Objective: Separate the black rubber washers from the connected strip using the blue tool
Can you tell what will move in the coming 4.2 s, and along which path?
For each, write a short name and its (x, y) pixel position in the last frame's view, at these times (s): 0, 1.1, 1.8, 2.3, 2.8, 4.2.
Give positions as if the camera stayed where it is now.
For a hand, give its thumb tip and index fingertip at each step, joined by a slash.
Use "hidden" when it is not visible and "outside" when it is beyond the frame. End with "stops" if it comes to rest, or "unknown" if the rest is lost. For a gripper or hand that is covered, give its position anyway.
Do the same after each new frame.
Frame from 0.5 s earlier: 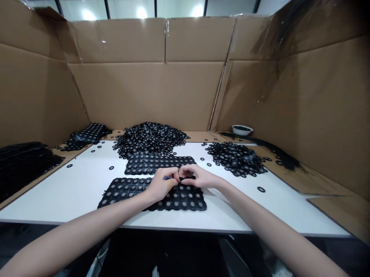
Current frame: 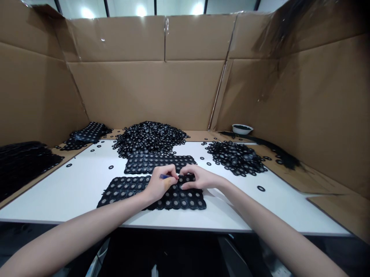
blue hand tool: (166, 177) (165, 180) (168, 182) (165, 181) (163, 182) (168, 188)
left hand: (176, 179)/(175, 182) (176, 184)/(176, 189) (175, 186)/(178, 190) (177, 181)/(176, 187) (177, 183)/(174, 187) (178, 193)/(178, 200)
right hand: (181, 189)/(182, 181) (181, 189)/(177, 178) (183, 191)/(180, 183) (184, 195)/(178, 178) (184, 197)/(176, 179) (185, 199)/(182, 185)

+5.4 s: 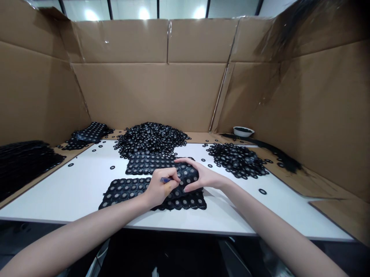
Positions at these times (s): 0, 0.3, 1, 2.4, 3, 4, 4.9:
blue hand tool: (166, 180) (163, 180) (168, 186) (155, 167) (163, 170) (164, 172) (168, 178)
left hand: (177, 181)/(176, 186) (178, 184)/(175, 188) (181, 191)/(178, 196) (172, 174)/(169, 174) (177, 174)/(175, 174) (177, 177)/(174, 179) (176, 181)/(175, 185)
right hand: (186, 191)/(175, 161) (187, 194)/(176, 165) (187, 196)/(177, 166) (191, 195)/(180, 165) (183, 177)/(181, 175) (181, 176)/(182, 179) (182, 179)/(181, 180)

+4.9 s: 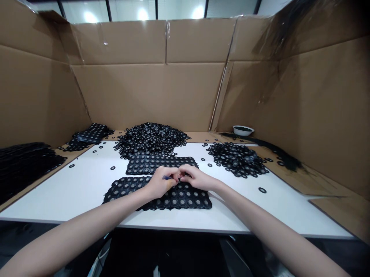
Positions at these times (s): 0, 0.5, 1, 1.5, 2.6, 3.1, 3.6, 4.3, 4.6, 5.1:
blue hand tool: (168, 178) (166, 176) (163, 176) (165, 180) (163, 180) (158, 182) (160, 187) (162, 189) (163, 188) (158, 188)
left hand: (176, 181)/(175, 184) (177, 178)/(174, 183) (176, 178)/(173, 182) (176, 184)/(174, 188) (177, 186)/(172, 186) (174, 191)/(168, 190) (176, 194)/(169, 197) (179, 194)/(173, 199) (179, 193)/(173, 199) (176, 200)/(169, 201)
right hand: (182, 178)/(180, 180) (180, 188)/(180, 179) (179, 188)/(178, 179) (180, 188)/(176, 179) (180, 193)/(174, 174) (182, 198)/(177, 181) (183, 200)/(180, 184) (184, 205)/(176, 177) (185, 207)/(177, 181) (186, 208)/(178, 184)

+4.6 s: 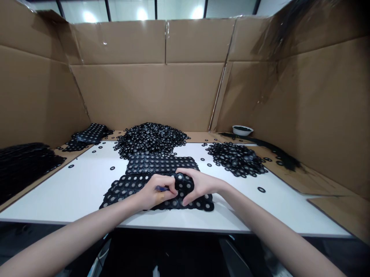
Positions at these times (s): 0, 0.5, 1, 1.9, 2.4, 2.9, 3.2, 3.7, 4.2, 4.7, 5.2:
blue hand tool: (162, 189) (158, 188) (162, 195) (163, 195) (154, 174) (160, 177) (161, 179) (161, 180) (164, 183) (161, 181) (159, 182)
black sheet of connected rubber washers: (162, 191) (162, 191) (161, 192) (162, 192) (165, 194) stops
left hand: (179, 193)/(173, 199) (176, 200)/(168, 201) (178, 203)/(172, 208) (179, 209)/(175, 210) (171, 180)/(165, 179) (173, 181)/(170, 183) (174, 182)/(170, 186) (173, 182)/(170, 186) (173, 184)/(172, 189) (175, 182)/(172, 186) (174, 187)/(171, 189)
right hand: (184, 207)/(177, 181) (185, 208)/(178, 184) (186, 209)/(173, 180) (187, 211)/(177, 188) (188, 191)/(181, 181) (178, 184)/(179, 182) (179, 184)/(180, 182) (179, 184)/(180, 183) (182, 184)/(180, 183) (177, 190)/(178, 183) (178, 191)/(175, 181)

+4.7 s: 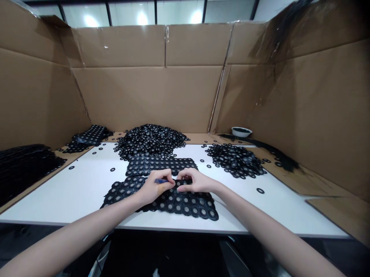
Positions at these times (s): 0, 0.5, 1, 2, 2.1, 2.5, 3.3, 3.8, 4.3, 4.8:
blue hand tool: (161, 182) (159, 183) (161, 187) (157, 186) (158, 186) (158, 190) (160, 191) (159, 190) (156, 191) (158, 195)
left hand: (175, 183)/(172, 187) (174, 188)/(171, 190) (174, 191)/(171, 196) (172, 195)/(167, 197) (173, 196)/(168, 197) (175, 197)/(168, 201) (176, 197)/(170, 202) (176, 194)/(171, 200) (174, 201)/(166, 202) (176, 205)/(169, 210)
right hand: (177, 192)/(178, 184) (177, 192)/(175, 182) (178, 192)/(174, 182) (179, 203)/(176, 185) (179, 204)/(176, 186) (180, 205)/(178, 186) (179, 204)/(173, 183) (181, 211)/(170, 173) (182, 211)/(169, 180) (182, 211)/(168, 176)

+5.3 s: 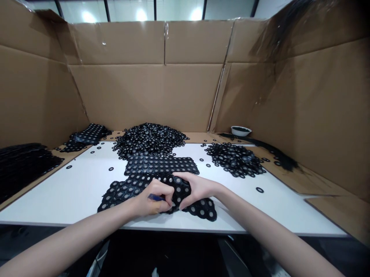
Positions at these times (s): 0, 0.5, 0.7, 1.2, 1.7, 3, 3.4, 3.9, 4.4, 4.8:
blue hand tool: (157, 198) (161, 203) (161, 200) (153, 178) (160, 178) (160, 181) (158, 182) (161, 186) (158, 184) (156, 187)
black sheet of connected rubber washers: (166, 195) (167, 194) (167, 195) (174, 197) (175, 199) (175, 198) stops
left hand: (174, 205)/(166, 211) (177, 209)/(171, 216) (177, 210)/(171, 215) (171, 185)/(166, 185) (174, 182)/(172, 183) (175, 184)/(170, 187) (173, 189)/(170, 191) (175, 192)/(170, 196) (174, 190)/(169, 193) (174, 197)/(169, 199)
right hand: (182, 211)/(167, 178) (182, 212)/(167, 181) (181, 212)/(168, 181) (184, 195)/(182, 185) (178, 185)/(180, 183) (178, 193)/(178, 185) (178, 193)/(174, 184) (178, 194)/(173, 182) (179, 205)/(171, 179) (179, 205)/(174, 185)

